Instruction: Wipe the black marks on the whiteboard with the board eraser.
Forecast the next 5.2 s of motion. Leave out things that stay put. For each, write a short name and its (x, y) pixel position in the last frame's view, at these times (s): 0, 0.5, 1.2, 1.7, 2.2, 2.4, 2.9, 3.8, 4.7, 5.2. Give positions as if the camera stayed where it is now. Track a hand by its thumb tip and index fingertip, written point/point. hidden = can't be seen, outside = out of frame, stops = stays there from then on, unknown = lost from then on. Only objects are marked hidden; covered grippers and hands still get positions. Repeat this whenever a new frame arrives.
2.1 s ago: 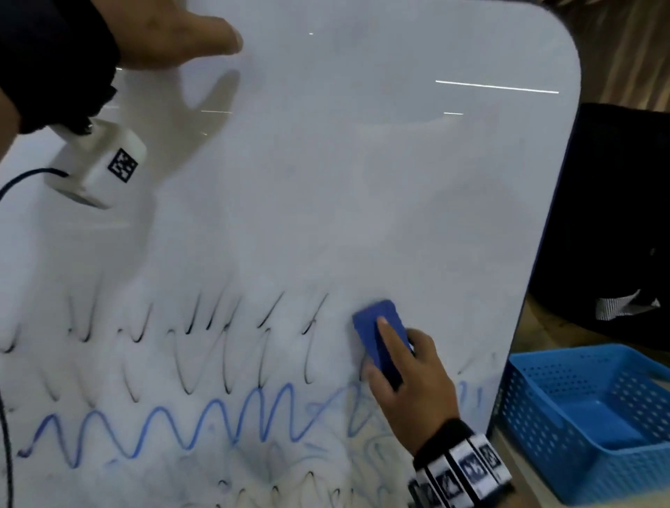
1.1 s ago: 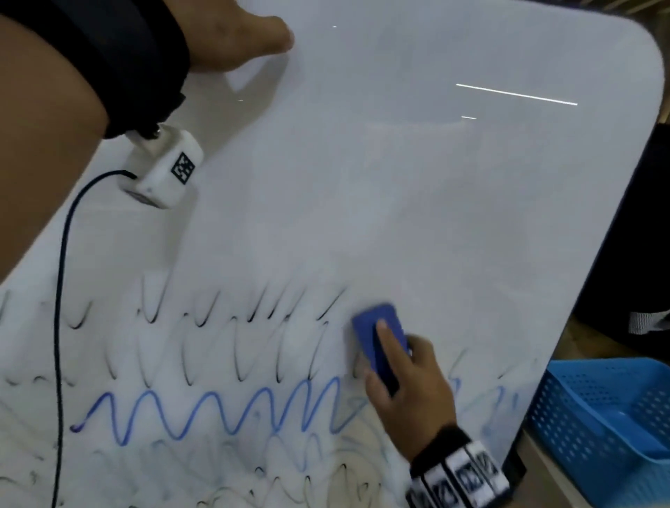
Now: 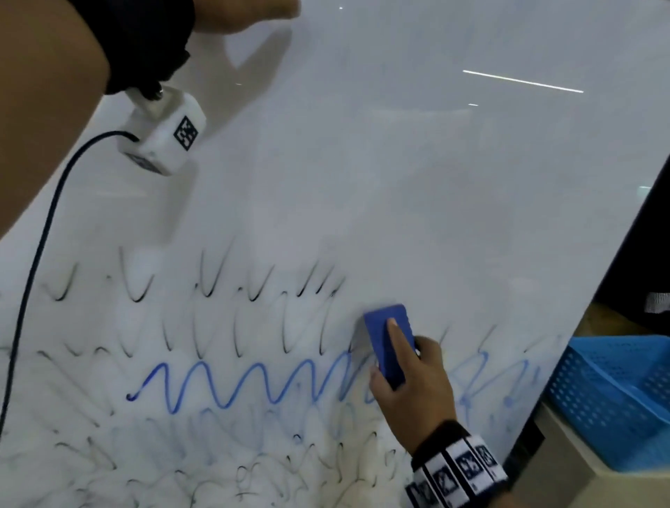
blue board eraser: hidden hidden hidden hidden hidden (282, 321) (225, 314) (270, 334) hidden hidden

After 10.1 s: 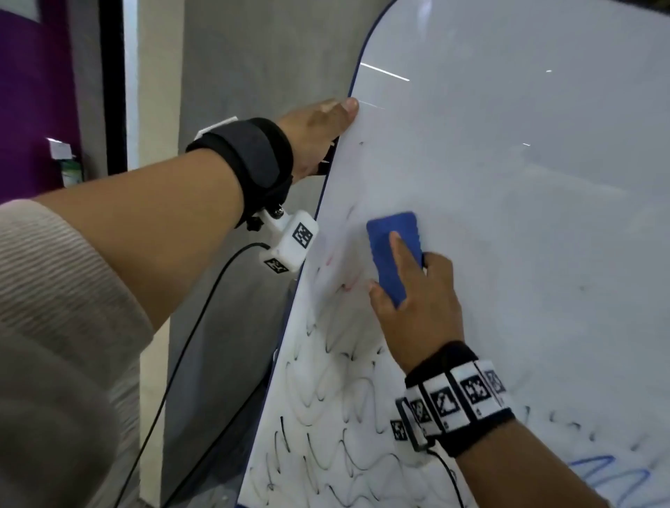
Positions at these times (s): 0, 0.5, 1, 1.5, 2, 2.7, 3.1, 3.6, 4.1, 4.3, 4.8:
blue board eraser: (398, 257) (367, 281) (326, 320) (312, 373) (300, 390) (327, 340) (292, 360) (299, 394) (330, 316) (341, 395) (323, 391)
left hand: (354, 102)/(359, 124) (351, 99)/(363, 117) (350, 100)/(362, 119) (353, 99)/(354, 113) (351, 100)/(361, 118) (348, 117)/(354, 154) (346, 125)/(356, 155) (348, 124)/(355, 148) (355, 122)/(346, 144) (352, 136)/(345, 154) (327, 208)/(324, 212)
right hand: (375, 288)/(399, 236) (345, 314)/(363, 260) (308, 353)/(320, 297) (303, 402)/(302, 357) (301, 418)/(291, 373) (314, 371)/(319, 326) (298, 400)/(283, 354) (309, 430)/(291, 386) (321, 347)/(324, 302) (327, 425)/(328, 375) (313, 419)/(312, 371)

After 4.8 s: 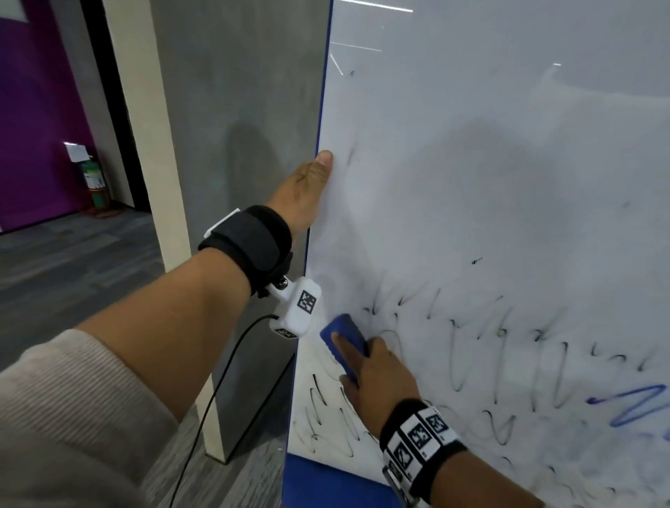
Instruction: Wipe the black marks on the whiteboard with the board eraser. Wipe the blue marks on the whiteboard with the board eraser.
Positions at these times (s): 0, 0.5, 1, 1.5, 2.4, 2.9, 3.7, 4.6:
blue board eraser: (349, 347) (381, 363) (397, 359) (417, 359) (468, 388) (496, 398) (555, 345) (562, 302)
left hand: (327, 158)/(326, 165) (325, 164)/(317, 170) (322, 173)/(316, 178) (321, 179)/(314, 184) (318, 213)/(305, 217) (316, 214)/(304, 218) (325, 203)/(300, 230) (314, 215)/(307, 219)
right hand: (341, 373)/(335, 329) (367, 387)/(371, 339) (381, 383)/(391, 330) (400, 380)/(417, 326) (441, 413)/(468, 362) (469, 422)/(500, 369) (525, 372)/(569, 320) (527, 326)/(582, 275)

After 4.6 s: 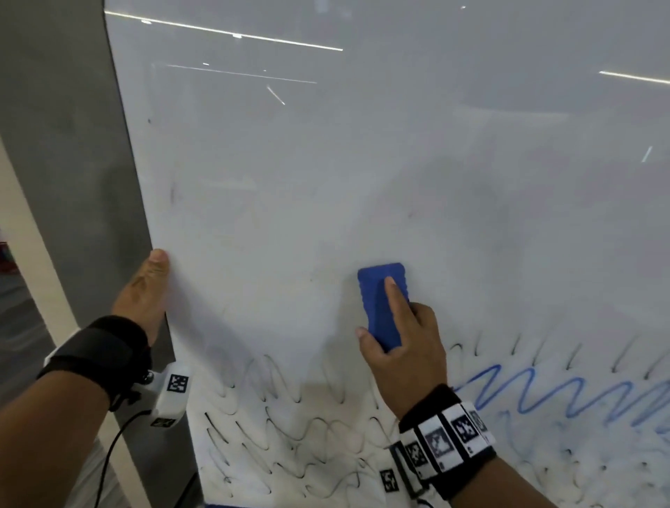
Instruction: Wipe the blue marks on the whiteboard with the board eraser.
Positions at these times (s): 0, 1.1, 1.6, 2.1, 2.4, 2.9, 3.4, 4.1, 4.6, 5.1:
blue board eraser: (385, 306) (437, 320) (454, 343) (471, 381) (479, 350) (498, 338) (537, 332) (550, 426) (565, 420) (575, 413)
right hand: (363, 332)/(395, 280) (412, 345)/(446, 293) (432, 371)/(459, 320) (455, 409)/(471, 361) (471, 377)/(481, 335) (492, 366)/(501, 327) (525, 359)/(545, 320) (535, 456)/(549, 405) (545, 441)/(570, 398) (559, 435)/(581, 394)

